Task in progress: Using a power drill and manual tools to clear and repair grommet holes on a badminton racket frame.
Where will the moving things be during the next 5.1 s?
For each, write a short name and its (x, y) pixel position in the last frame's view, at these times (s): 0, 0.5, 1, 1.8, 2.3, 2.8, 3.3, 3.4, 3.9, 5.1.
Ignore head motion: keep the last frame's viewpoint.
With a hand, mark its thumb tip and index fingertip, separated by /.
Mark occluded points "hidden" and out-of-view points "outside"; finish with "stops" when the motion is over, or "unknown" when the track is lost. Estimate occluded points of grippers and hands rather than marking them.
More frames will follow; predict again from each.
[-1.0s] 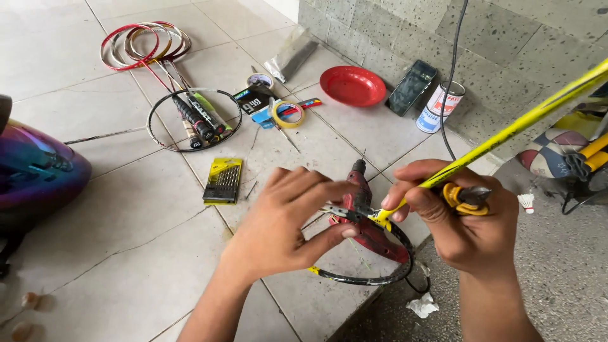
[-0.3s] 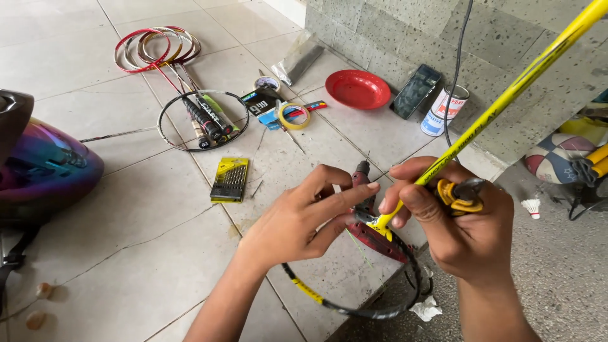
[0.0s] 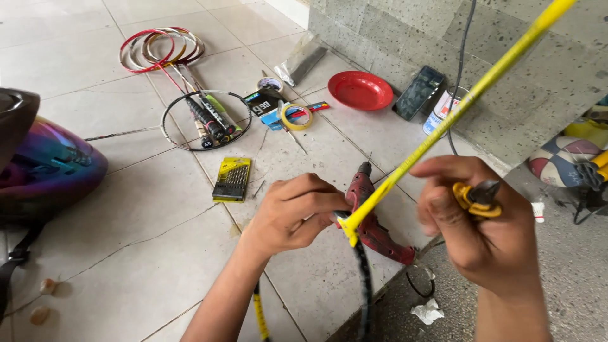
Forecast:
yellow and black badminton racket: (355, 220) (313, 226) (310, 240) (326, 256) (367, 285) (371, 285) (375, 281) (375, 281) (378, 303) (369, 281)
yellow and black cutting pliers: (478, 198) (376, 250) (379, 252) (393, 265) (398, 258) (401, 268) (395, 264) (395, 264) (400, 282) (386, 277)
left hand: (337, 213)/(345, 204) (306, 214)/(313, 209) (306, 213)/(310, 218) (311, 219)/(320, 226) (346, 245)/(344, 253) (350, 244)/(344, 257) (352, 242)/(348, 253) (353, 241)/(348, 252) (360, 257)/(353, 271) (350, 255)/(345, 259)
right hand: (421, 200)/(413, 177) (400, 290)/(365, 217) (394, 274)/(365, 220) (411, 276)/(396, 246) (414, 282)/(405, 240) (413, 284)/(404, 242) (421, 290)/(391, 237) (421, 294)/(389, 235) (410, 285)/(389, 247) (404, 296)/(368, 257)

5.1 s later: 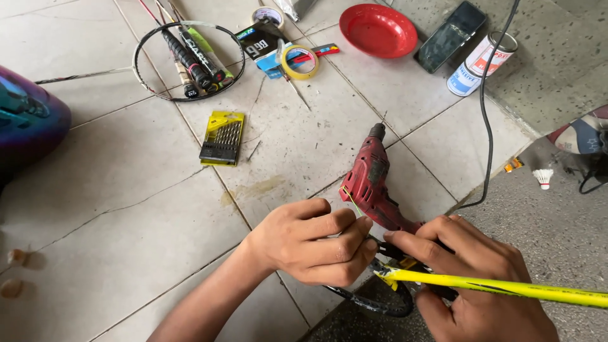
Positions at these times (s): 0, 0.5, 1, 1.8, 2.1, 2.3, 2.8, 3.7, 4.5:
yellow and black badminton racket: (397, 276) (399, 277) (402, 292) (393, 273) (391, 273) (374, 268) (328, 235) (320, 245) (323, 214)
yellow and black cutting pliers: (409, 262) (409, 267) (403, 277) (399, 264) (410, 259) (411, 248) (389, 245) (373, 222) (255, 178)
left hand: (372, 241)/(367, 247) (373, 246)/(367, 252) (376, 254)/(371, 260) (369, 241)/(363, 249) (367, 239)/(357, 247) (354, 236)/(349, 237) (323, 216)/(324, 218) (331, 234)/(323, 228) (319, 208)/(330, 202)
right hand: (427, 284)/(389, 240) (425, 288)/(392, 243) (421, 290)/(386, 243) (426, 296)/(375, 257) (444, 293)/(390, 244) (437, 292)/(393, 235) (401, 283)/(363, 225) (363, 234)/(357, 199) (337, 183)/(326, 170)

